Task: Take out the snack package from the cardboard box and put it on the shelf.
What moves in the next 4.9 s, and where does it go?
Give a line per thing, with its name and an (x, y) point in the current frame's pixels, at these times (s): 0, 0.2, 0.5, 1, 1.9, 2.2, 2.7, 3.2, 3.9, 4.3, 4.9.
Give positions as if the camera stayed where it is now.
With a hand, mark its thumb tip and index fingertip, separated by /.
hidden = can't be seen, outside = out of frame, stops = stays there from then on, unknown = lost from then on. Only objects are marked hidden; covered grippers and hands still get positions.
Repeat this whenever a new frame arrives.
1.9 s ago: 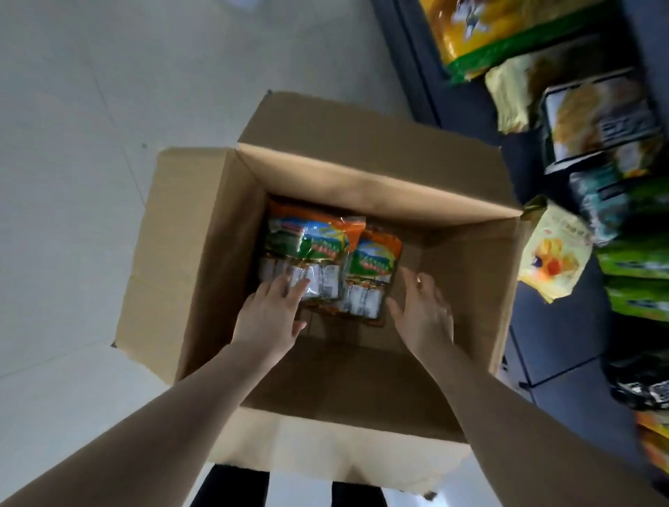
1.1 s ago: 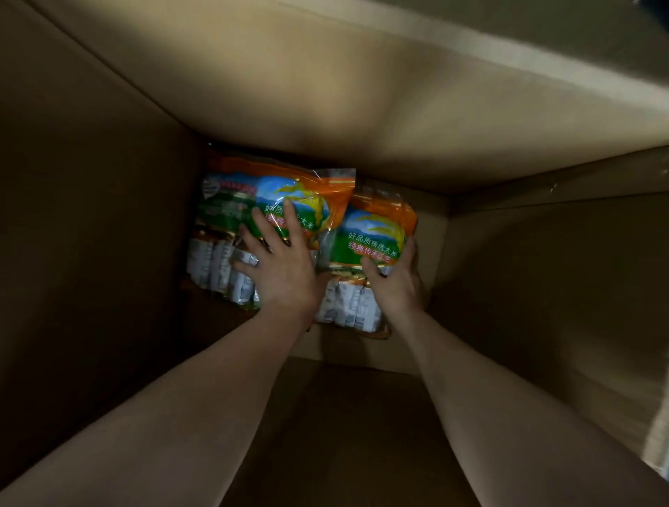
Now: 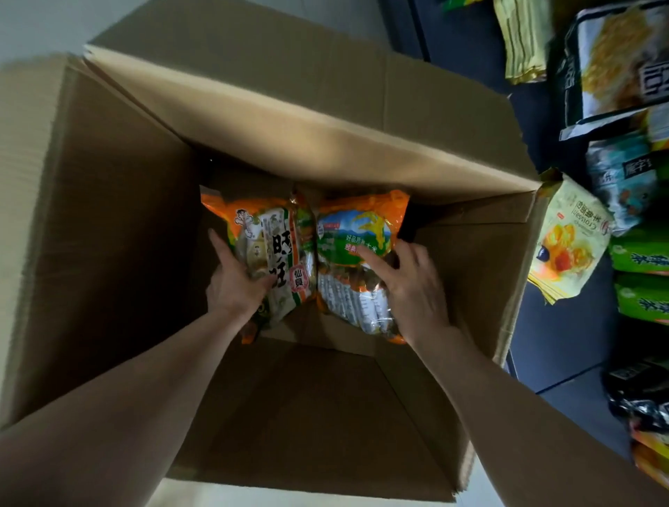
orange and white rice cracker pack: (268, 261) (263, 263) (224, 271) hidden hidden hidden hidden hidden hidden hidden hidden
orange and white rice cracker pack: (359, 263) (352, 263) (347, 268) (602, 478) hidden hidden hidden hidden hidden hidden hidden
left hand: (277, 272)/(207, 229) (265, 269)/(218, 222) (227, 277)/(170, 212) unknown
right hand: (391, 277)/(366, 241) (373, 275)/(356, 245) (356, 266)/(357, 263) outside unknown

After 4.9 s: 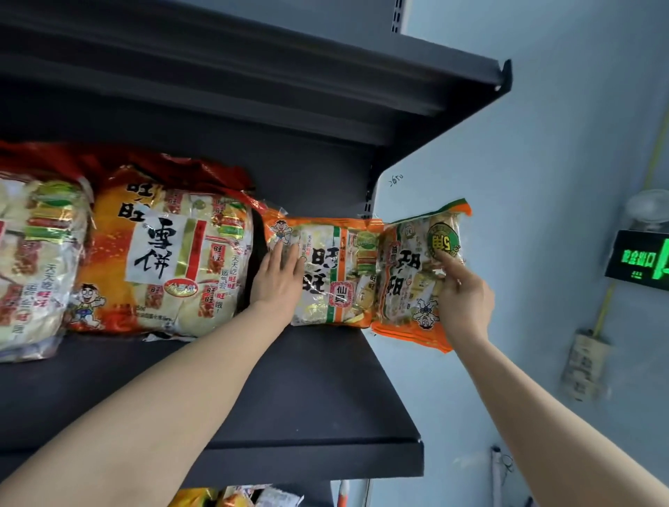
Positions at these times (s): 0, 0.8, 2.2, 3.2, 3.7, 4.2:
orange and white rice cracker pack: (324, 272) (304, 279) hidden hidden hidden hidden
orange and white rice cracker pack: (418, 277) (459, 325) (323, 287) (324, 283) stops
left hand: (283, 288)/(300, 251) (430, 321)/(363, 265) (288, 343)/(296, 279) (276, 316)/(272, 258) (228, 319)/(221, 259) (294, 336)/(292, 248)
right hand: (454, 286)/(438, 253) (510, 360)/(506, 332) (361, 295)/(373, 281) (328, 268)/(332, 233) (273, 303)/(277, 254) (322, 335)/(333, 254)

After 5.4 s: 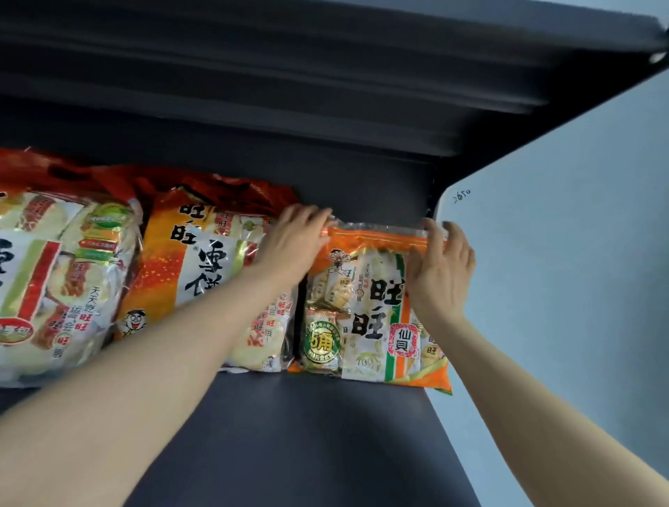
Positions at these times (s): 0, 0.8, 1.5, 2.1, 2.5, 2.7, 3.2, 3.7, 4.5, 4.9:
orange and white rice cracker pack: (374, 306) (377, 308) (376, 303) (360, 297) (360, 297) (360, 297) (360, 297) (360, 297) (365, 297) (379, 298)
red and orange snow cracker bag: (209, 277) (209, 277) (209, 277) (203, 274) (220, 265) (217, 267) (233, 268) (234, 278) (218, 272) (225, 266)
left hand: (329, 235)/(328, 204) (372, 340)/(372, 251) (345, 349)/(342, 260) (181, 341)/(187, 235) (199, 331)/(208, 236) (198, 334)/(207, 237) (199, 334)/(215, 244) (186, 175)/(200, 165) (228, 361)/(242, 272) (230, 354)/(245, 263)
right hand: (421, 256)/(430, 224) (396, 298)/(413, 259) (361, 315)/(380, 269) (196, 325)/(221, 257) (208, 327)/(234, 254) (255, 235)/(270, 208) (291, 185)/(299, 186) (301, 185)/(310, 188) (311, 254)/(337, 215) (318, 293)/(360, 254)

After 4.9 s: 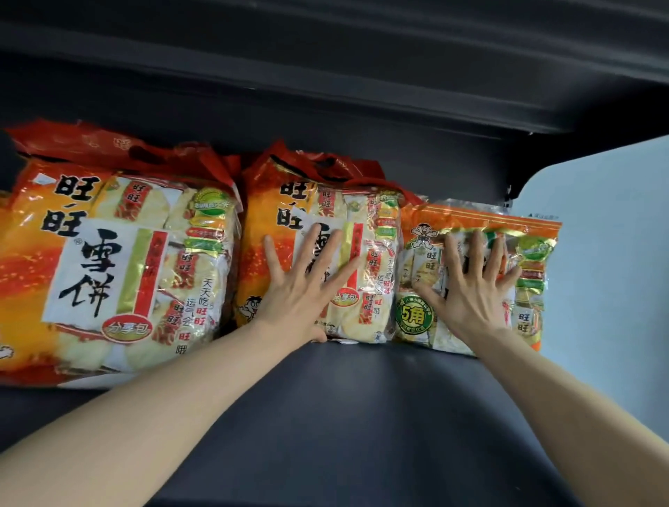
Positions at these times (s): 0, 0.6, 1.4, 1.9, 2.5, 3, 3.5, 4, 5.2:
red and orange snow cracker bag: (319, 251) (326, 263) stops
large red and orange snow cracker bag: (110, 261) (110, 261) (140, 235) (132, 244) (128, 252) (151, 248) (142, 246) (163, 244) (163, 244)
left hand: (332, 340)/(353, 248) (235, 307)/(235, 212) (92, 311)/(62, 219) (30, 159)/(19, 103) (26, 149)/outside (108, 327)/(124, 230) (94, 314)/(71, 196) outside outside
right hand: (418, 277)/(451, 236) (298, 248)/(310, 201) (101, 315)/(120, 232) (214, 156)/(232, 130) (158, 105)/(205, 117) (222, 129)/(233, 144) (125, 235)/(133, 182) outside outside

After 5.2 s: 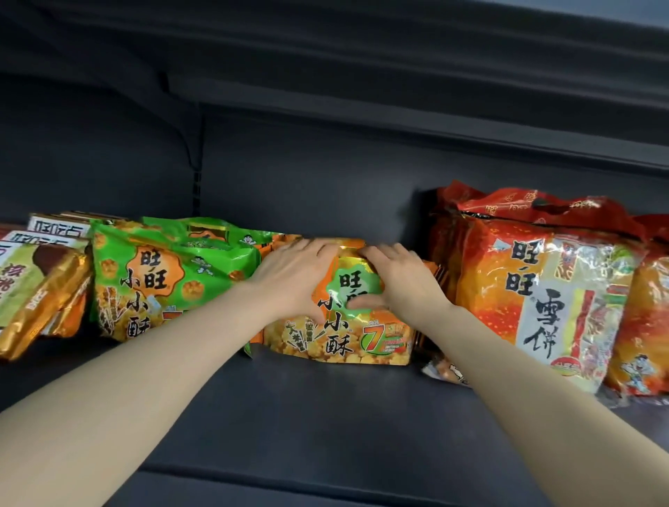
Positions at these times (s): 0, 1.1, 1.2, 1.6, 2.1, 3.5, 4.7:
green mini crisps bag: (172, 284) (172, 284) (172, 284) (172, 284) (172, 284) (190, 277) (175, 285)
left hand: (329, 328)/(335, 247) (326, 304)/(329, 246) (320, 300)/(329, 231) (310, 298)/(321, 253) (306, 341)/(325, 252) (175, 323)/(169, 221) (152, 273)/(175, 204)
right hand: (345, 308)/(361, 259) (350, 293)/(371, 245) (347, 289)/(371, 241) (335, 291)/(364, 263) (342, 328)/(351, 263) (199, 324)/(207, 243) (170, 268)/(187, 218)

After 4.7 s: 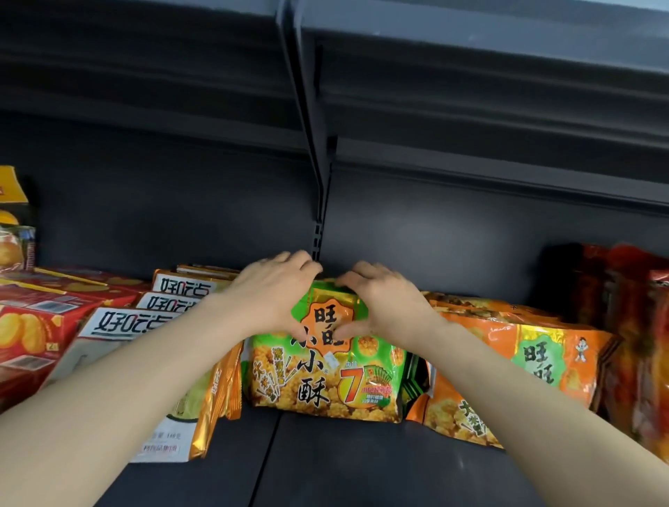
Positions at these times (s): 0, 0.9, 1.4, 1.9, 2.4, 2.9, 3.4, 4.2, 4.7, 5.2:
orange mini crisps bag: (517, 376) (517, 376) (520, 380) (511, 369) (504, 373) stops
walnut cookie pack: (141, 385) (141, 385) (141, 385) (141, 385) (141, 385) (141, 385) (141, 385) (178, 346) (187, 344) (176, 339)
left hand: (311, 342)/(323, 264) (314, 403)/(332, 294) (344, 410)/(363, 304) (337, 410)/(360, 307) (481, 414)/(486, 318) (439, 395)/(451, 306) (98, 434)/(100, 303) (151, 376)/(153, 278) (164, 381)/(152, 269) (165, 368)/(157, 264)
right hand: (331, 337)/(335, 279) (348, 394)/(352, 308) (440, 369)/(431, 362) (421, 416)/(424, 426) (538, 347)/(540, 316) (520, 340)/(530, 297) (172, 424)/(195, 347) (178, 373)/(196, 298) (206, 264)/(213, 274) (164, 284)/(197, 269)

